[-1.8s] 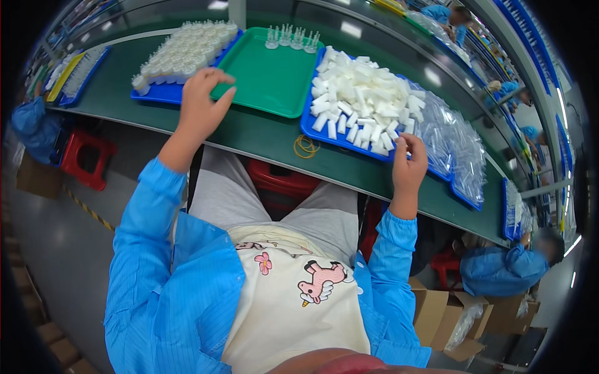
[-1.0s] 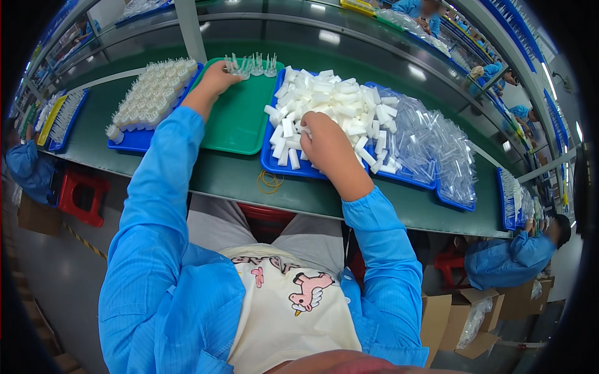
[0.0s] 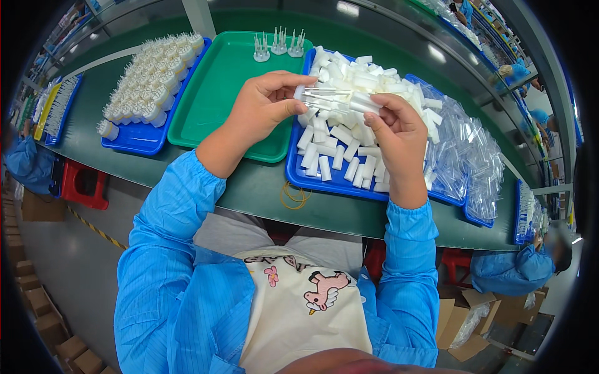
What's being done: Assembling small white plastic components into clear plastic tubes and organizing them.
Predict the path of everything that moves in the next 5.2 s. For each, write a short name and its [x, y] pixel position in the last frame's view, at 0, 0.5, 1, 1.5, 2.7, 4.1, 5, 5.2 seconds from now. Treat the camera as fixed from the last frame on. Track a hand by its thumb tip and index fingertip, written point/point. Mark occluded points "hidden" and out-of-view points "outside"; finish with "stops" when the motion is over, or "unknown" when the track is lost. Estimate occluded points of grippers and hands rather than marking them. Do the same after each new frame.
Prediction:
clear plastic pronged holder: [314, 95] [322, 109] [318, 103] [301, 73] [318, 94] [313, 87] [315, 85] [326, 101]
white plastic sleeves: [364, 104] [351, 113] [334, 106] [304, 74] hidden hidden hidden hidden
white plastic sleeves: hidden hidden hidden [339, 137] [361, 101] hidden hidden hidden
white plastic sleeves: hidden hidden hidden hidden hidden [361, 110] [369, 106] [375, 105]
left hand: [310, 109]/[314, 81] [315, 126]/[322, 99] [320, 123]/[322, 99] [288, 76]/[293, 64] [309, 98]/[315, 80] [304, 91]/[307, 78] [304, 87]/[309, 70] [315, 108]/[321, 86]
right hand: [367, 118]/[373, 99] [355, 124]/[356, 103] [353, 118]/[359, 105] [330, 144]/[333, 130] [363, 112]/[366, 94] [363, 113]/[369, 104] [375, 109]/[372, 104] [389, 102]/[383, 107]

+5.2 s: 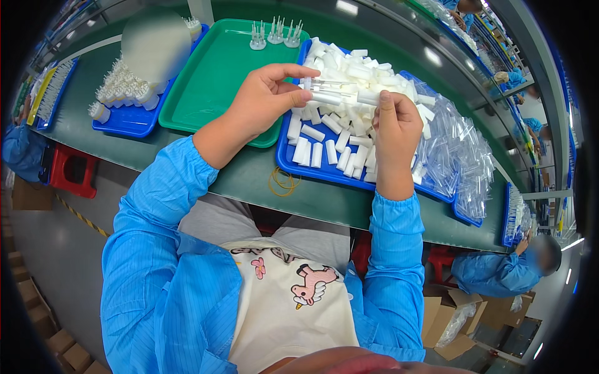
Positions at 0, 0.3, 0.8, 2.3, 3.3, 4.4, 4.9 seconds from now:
clear plastic pronged holder: [320, 90] [326, 100] [328, 111] [318, 87] [324, 106] [308, 67] [313, 76]
white plastic sleeves: [369, 97] [356, 98] [334, 108] hidden hidden hidden hidden
white plastic sleeves: hidden hidden hidden [356, 90] [332, 106] hidden hidden
white plastic sleeves: hidden hidden hidden hidden hidden [318, 147] [368, 91]
left hand: [309, 96]/[316, 76] [311, 108]/[321, 88] [315, 120]/[325, 98] [305, 92]/[307, 75] [314, 112]/[320, 92] [296, 74]/[300, 57] [300, 79]/[304, 64]
right hand: [383, 95]/[376, 100] [369, 97]/[365, 109] [340, 106]/[340, 109] [363, 103]/[367, 90] [336, 118]/[335, 105] [326, 154]/[322, 145] [372, 105]/[375, 90]

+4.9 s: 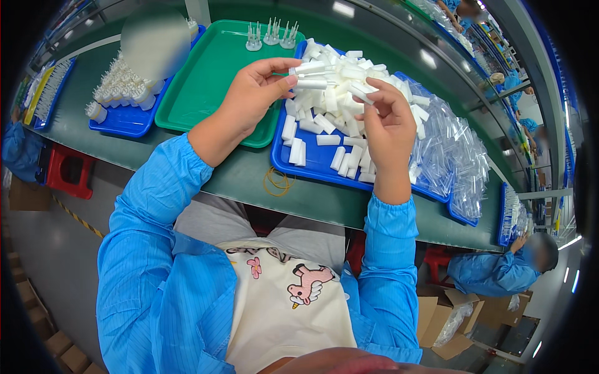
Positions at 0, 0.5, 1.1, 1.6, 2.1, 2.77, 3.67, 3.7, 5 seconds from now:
clear plastic pronged holder: [308, 77] [316, 90] [318, 100] [316, 83] [289, 169] [278, 218] [263, 229] [263, 228] [279, 242]
white plastic sleeves: [362, 92] [345, 95] [328, 101] hidden hidden hidden hidden hidden hidden
clear plastic tubes: hidden hidden hidden hidden [392, 171] [321, 218] [297, 226] [296, 226] [288, 246]
left hand: [295, 80]/[300, 65] [302, 93]/[311, 77] [310, 104]/[315, 87] [302, 86]/[305, 69] [267, 176]/[276, 152] [260, 227]/[264, 208] [244, 241]/[260, 227] [244, 241]/[260, 226] [265, 267]/[268, 242]
right hand: [366, 105]/[369, 90] [356, 106]/[356, 95] [334, 115]/[335, 103] [422, 149]/[430, 141] [398, 178]/[406, 165] [320, 229]/[331, 204] [296, 236]/[305, 219] [295, 237]/[303, 220] [279, 247]/[301, 231]

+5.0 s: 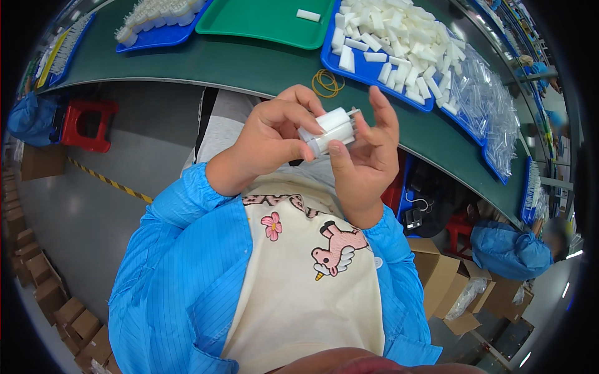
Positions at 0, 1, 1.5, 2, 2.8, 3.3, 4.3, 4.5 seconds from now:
clear plastic pronged holder: [328, 132] [293, 112] [307, 115] [315, 123] [316, 138] [309, 139] [315, 139] [312, 144]
clear plastic tubes: hidden hidden [472, 99] [396, 116] [356, 141] [345, 141] [332, 137] [327, 142]
left hand: [310, 162]/[315, 133] [269, 112]/[283, 91] [285, 120]/[295, 98] [299, 139]/[305, 115] [301, 155]/[309, 132] [293, 157]/[308, 138] [299, 156]/[313, 135] [304, 166]/[314, 140]
right hand: [325, 143]/[353, 121] [460, 99]/[460, 86] [462, 94]/[472, 79] [410, 125]/[412, 116] [362, 149]/[372, 134] [356, 146]/[365, 134] [343, 138]/[352, 126] [342, 138]/[351, 127]

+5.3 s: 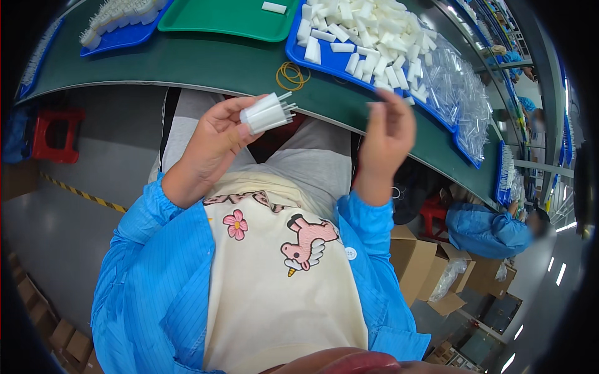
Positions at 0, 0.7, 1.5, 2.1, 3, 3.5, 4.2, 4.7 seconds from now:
clear plastic pronged holder: [265, 114] [266, 117] [273, 122] [278, 128] [276, 131] [264, 142] [276, 138] [274, 146]
clear plastic tubes: hidden [441, 98] [381, 95] [328, 124] [311, 133] [293, 142] [303, 132] [286, 145]
left hand: [248, 125]/[256, 101] [242, 121]/[254, 104] [251, 119]/[265, 105] [264, 140]/[276, 114] [262, 148]/[273, 120] [248, 153]/[268, 138] [264, 157]/[276, 135] [263, 175]/[272, 144]
right hand: [371, 107]/[386, 93] [437, 91]/[442, 86] [399, 109]/[406, 95] [349, 123]/[345, 120] [325, 131]/[322, 129] [319, 132]/[314, 132] [320, 131]/[319, 123] [275, 158]/[298, 134]

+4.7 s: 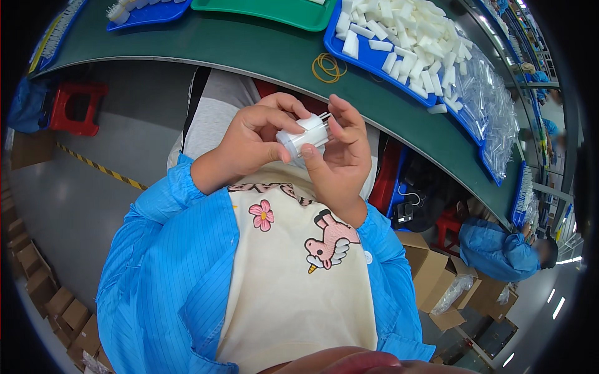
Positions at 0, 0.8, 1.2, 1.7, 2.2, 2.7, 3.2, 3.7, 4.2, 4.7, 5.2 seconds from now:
clear plastic pronged holder: [303, 137] [290, 106] [290, 107] [304, 114] [305, 123] [302, 127] [301, 128] [293, 136] [299, 138] [304, 135] [284, 108]
clear plastic tubes: hidden hidden [478, 99] [374, 115] [346, 131] [342, 134] [333, 132] [319, 138] [313, 142] [320, 134] hidden
left hand: [288, 165]/[300, 134] [268, 114]/[286, 89] [268, 111]/[282, 89] [282, 116]/[297, 97] [284, 134]/[298, 111] [287, 142]/[294, 120] [287, 146]/[305, 121] [279, 152]/[296, 133] [286, 155]/[304, 136] [293, 161]/[305, 124] [266, 118]/[274, 94]
right hand: [302, 150]/[329, 127] [457, 89]/[465, 77] [486, 101]/[479, 94] [383, 126]/[388, 107] [361, 140]/[367, 124] [354, 145]/[360, 128] [345, 143]/[355, 129] [335, 146]/[344, 131] [323, 152]/[332, 134] [312, 143]/[334, 119] [391, 106]/[395, 88]

